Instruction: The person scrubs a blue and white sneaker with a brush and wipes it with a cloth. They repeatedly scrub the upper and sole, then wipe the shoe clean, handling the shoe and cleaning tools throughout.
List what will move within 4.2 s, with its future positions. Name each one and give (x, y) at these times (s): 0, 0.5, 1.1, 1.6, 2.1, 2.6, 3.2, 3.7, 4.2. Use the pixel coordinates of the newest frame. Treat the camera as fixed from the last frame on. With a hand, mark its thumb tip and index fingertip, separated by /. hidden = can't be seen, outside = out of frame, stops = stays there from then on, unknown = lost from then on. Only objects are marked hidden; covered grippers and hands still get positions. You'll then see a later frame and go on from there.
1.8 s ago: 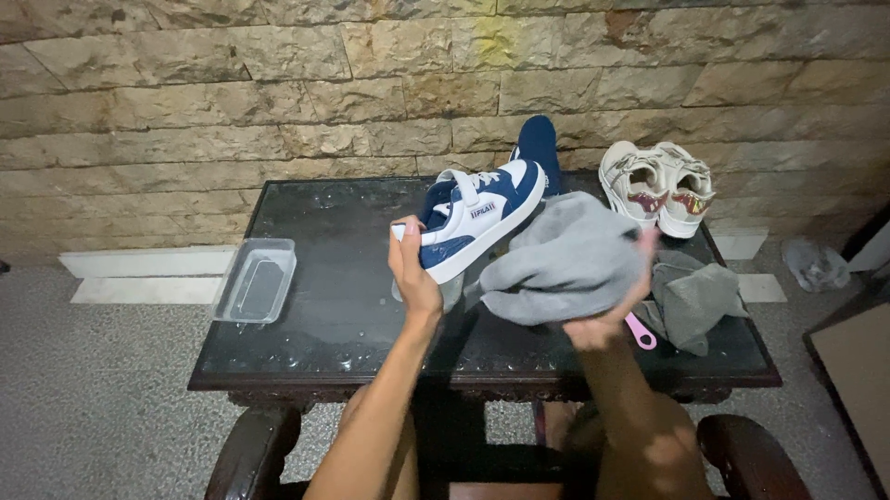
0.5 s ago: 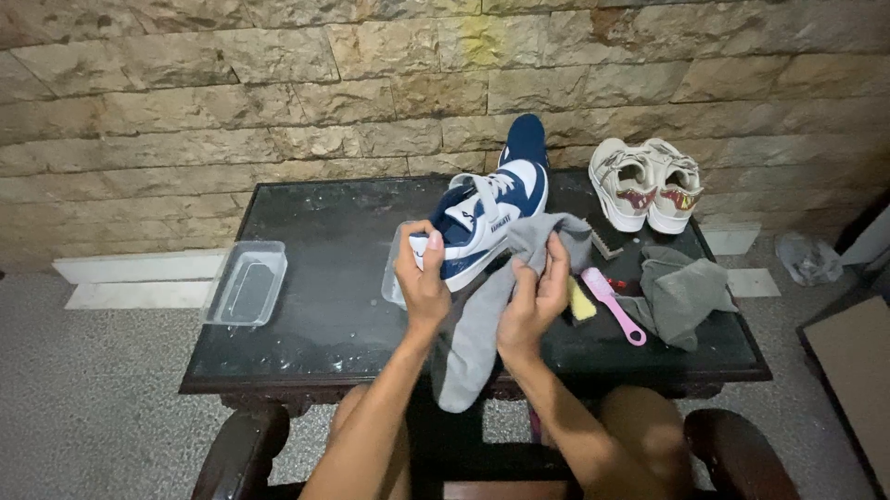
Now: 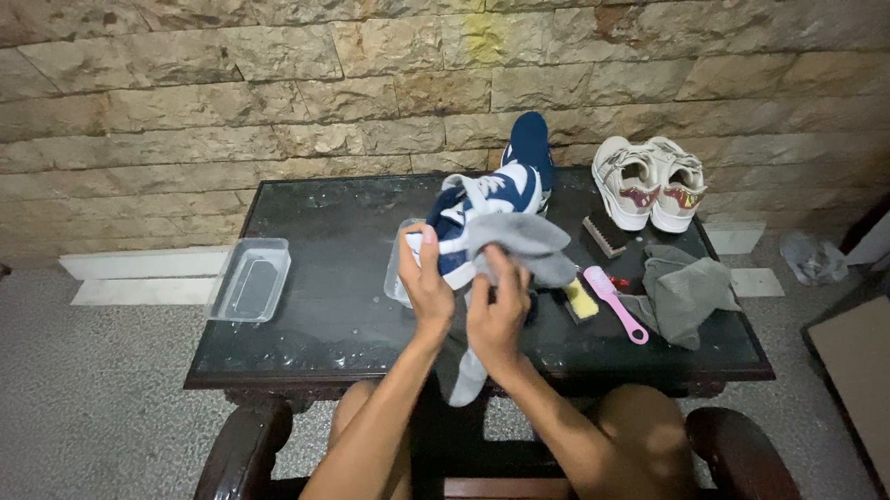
blue and white sneaker: (473, 215) (455, 212) (451, 212) (465, 218) (448, 209) (452, 207) (473, 221) (435, 212) (416, 215)
light gray cloth: (503, 271) (472, 283) (484, 280) (524, 271) (502, 294) (489, 326) (494, 340) stops
left hand: (423, 231)/(434, 238) (403, 222)/(417, 232) (398, 224)/(413, 230) (416, 228)/(430, 237) (381, 223)/(400, 228) (365, 220)/(390, 223) (346, 224)/(389, 198) (421, 222)/(408, 201) (372, 216)/(408, 194)
right hand: (485, 272)/(486, 248) (473, 260)/(462, 260) (492, 259)/(490, 270) (517, 241)/(493, 223) (534, 251)/(524, 229) (497, 246)/(499, 266) (519, 250)/(548, 215) (495, 269)/(507, 216) (528, 247)/(515, 219)

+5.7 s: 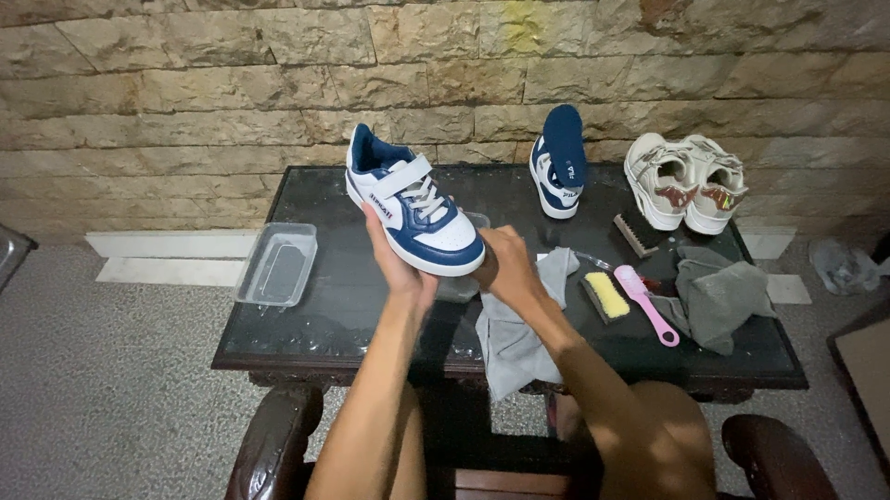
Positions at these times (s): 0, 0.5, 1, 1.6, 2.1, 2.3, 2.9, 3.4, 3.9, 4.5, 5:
blue and white sneaker: (410, 203) (417, 202) (431, 203) (447, 213) (450, 220) (449, 220) (492, 257) (521, 272) (547, 242) (476, 210) (475, 216)
wooden brush with pale yellow bristles: hidden (508, 257) (508, 255) (510, 266) (512, 264) (513, 264) (676, 204) (641, 190) (682, 202) (554, 212) (535, 219)
left hand: (366, 200)/(401, 176) (373, 199)/(409, 177) (388, 200)/(421, 174) (405, 206)/(454, 182) (404, 204)/(465, 178) (412, 202)/(467, 178) (448, 216)/(480, 217) (460, 216)/(527, 254) (526, 270)/(474, 192) (489, 221)/(440, 209) (482, 220)/(434, 214)
right hand: (455, 251)/(475, 260) (508, 267)/(495, 252) (505, 264)/(489, 242) (518, 280)/(497, 253) (496, 279)/(491, 262) (523, 276)/(516, 251) (646, 202)/(716, 234) (616, 206)/(676, 193) (664, 202)/(719, 215) (564, 224)/(550, 194) (507, 243)/(529, 198)

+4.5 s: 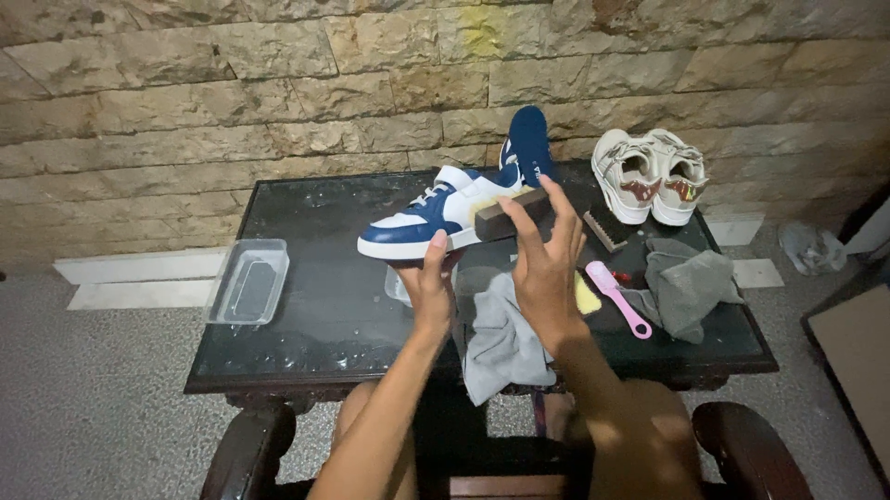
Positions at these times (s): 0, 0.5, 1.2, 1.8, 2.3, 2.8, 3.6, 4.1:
wooden brush with pale yellow bristles: (512, 215) (492, 224) (514, 218) (515, 218) (518, 215) (501, 230) (511, 224) (524, 211)
right hand: (524, 227)/(505, 198) (468, 249)/(484, 204) (495, 223)/(522, 196) (497, 222)/(522, 196) (502, 215)/(525, 194) (477, 240)/(501, 212) (490, 222)/(508, 198) (504, 214)/(530, 187)

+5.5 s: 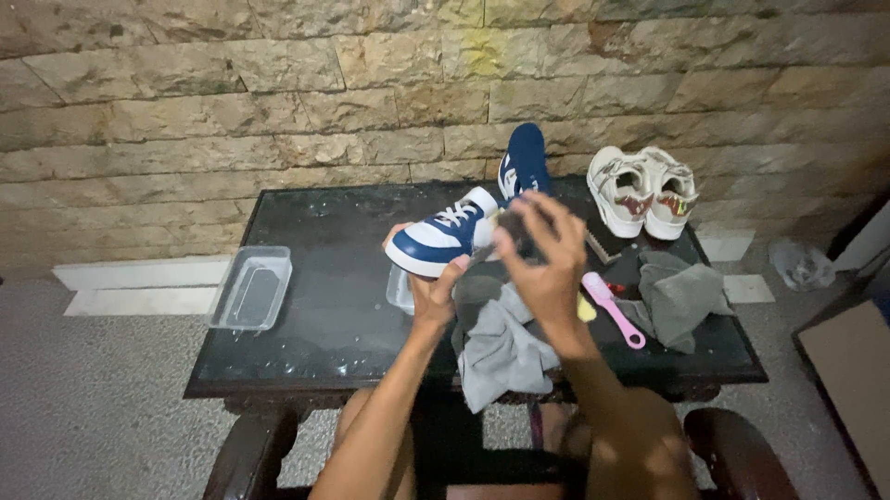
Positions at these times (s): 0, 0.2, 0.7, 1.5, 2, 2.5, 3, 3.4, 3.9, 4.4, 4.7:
wooden brush with pale yellow bristles: (516, 233) (520, 235) (517, 232) (513, 239) (521, 228) (499, 241) (522, 232) (512, 233) (498, 238) stops
left hand: (467, 261)/(421, 219) (484, 267)/(442, 217) (470, 263)/(429, 218) (474, 257)/(438, 218) (460, 260)/(429, 223) (470, 256)/(429, 226) (462, 251)/(423, 219) (444, 239)/(416, 221) (444, 238)/(410, 222) (446, 240)/(410, 228) (456, 245)/(418, 228)
right hand: (497, 230)/(510, 199) (501, 235)/(513, 204) (505, 231)/(516, 203) (496, 239)/(512, 208) (507, 226)/(524, 199) (478, 248)/(495, 214) (505, 233)/(523, 203) (494, 235)/(510, 208) (480, 240)/(496, 212) stops

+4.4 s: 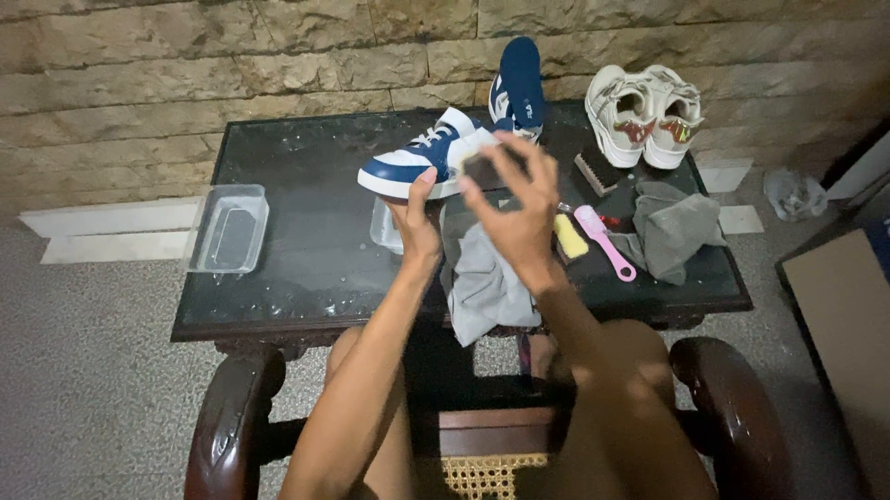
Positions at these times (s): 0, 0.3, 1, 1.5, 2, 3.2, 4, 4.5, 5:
wooden brush with pale yellow bristles: (484, 169) (487, 169) (480, 175) (493, 166) (501, 159) (526, 150) (500, 160) (503, 167) (525, 149)
left hand: (431, 171)/(391, 158) (442, 176)/(400, 159) (431, 180)/(403, 162) (430, 176)/(394, 162) (430, 181)/(406, 162) (453, 192)/(424, 150) (450, 181)/(406, 148) (458, 182)/(403, 162) (457, 182)/(407, 158)
right hand: (466, 174)/(481, 139) (468, 171)/(483, 140) (456, 184)/(468, 159) (471, 169)/(488, 140) (480, 156)/(497, 131) (509, 147)/(529, 115) (489, 160)/(500, 130) (485, 165)/(501, 140) (509, 147)/(526, 121)

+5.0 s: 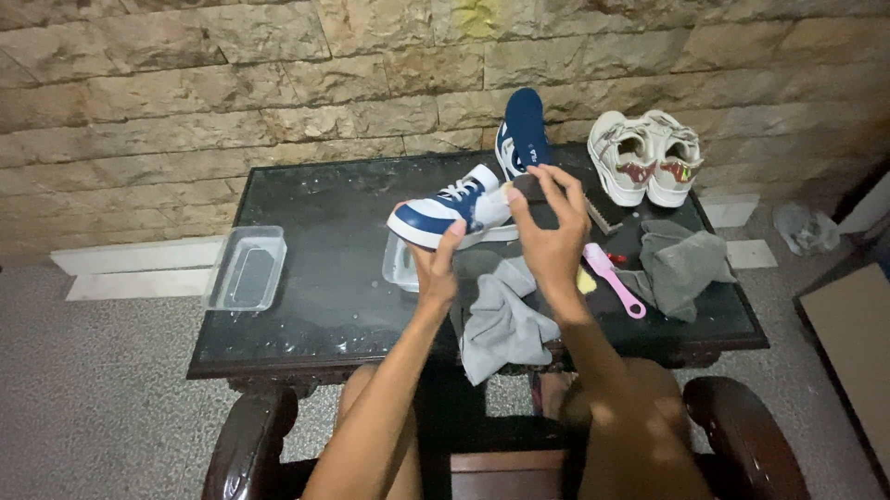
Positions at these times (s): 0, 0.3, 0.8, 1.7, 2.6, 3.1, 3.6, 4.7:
blue and white sneaker: (453, 210) (458, 215) (463, 211) (457, 216) (450, 211) (445, 207) (437, 205) (437, 202)
wooden brush with pale yellow bristles: (528, 193) (535, 191) (533, 197) (521, 202) (511, 212) (511, 206) (533, 194) (530, 192)
left hand: (464, 224)/(417, 201) (466, 227)/(419, 203) (485, 231)/(423, 200) (481, 232)/(431, 192) (457, 233)/(421, 191) (430, 214)/(423, 205) (400, 218)/(416, 208) (399, 213)/(421, 208)
right hand: (513, 192)/(528, 168) (519, 189)/(530, 168) (519, 198)/(532, 173) (508, 201)/(521, 174) (481, 217)/(484, 198) (483, 207)/(487, 189) (513, 188)/(520, 173) (510, 190)/(515, 172)

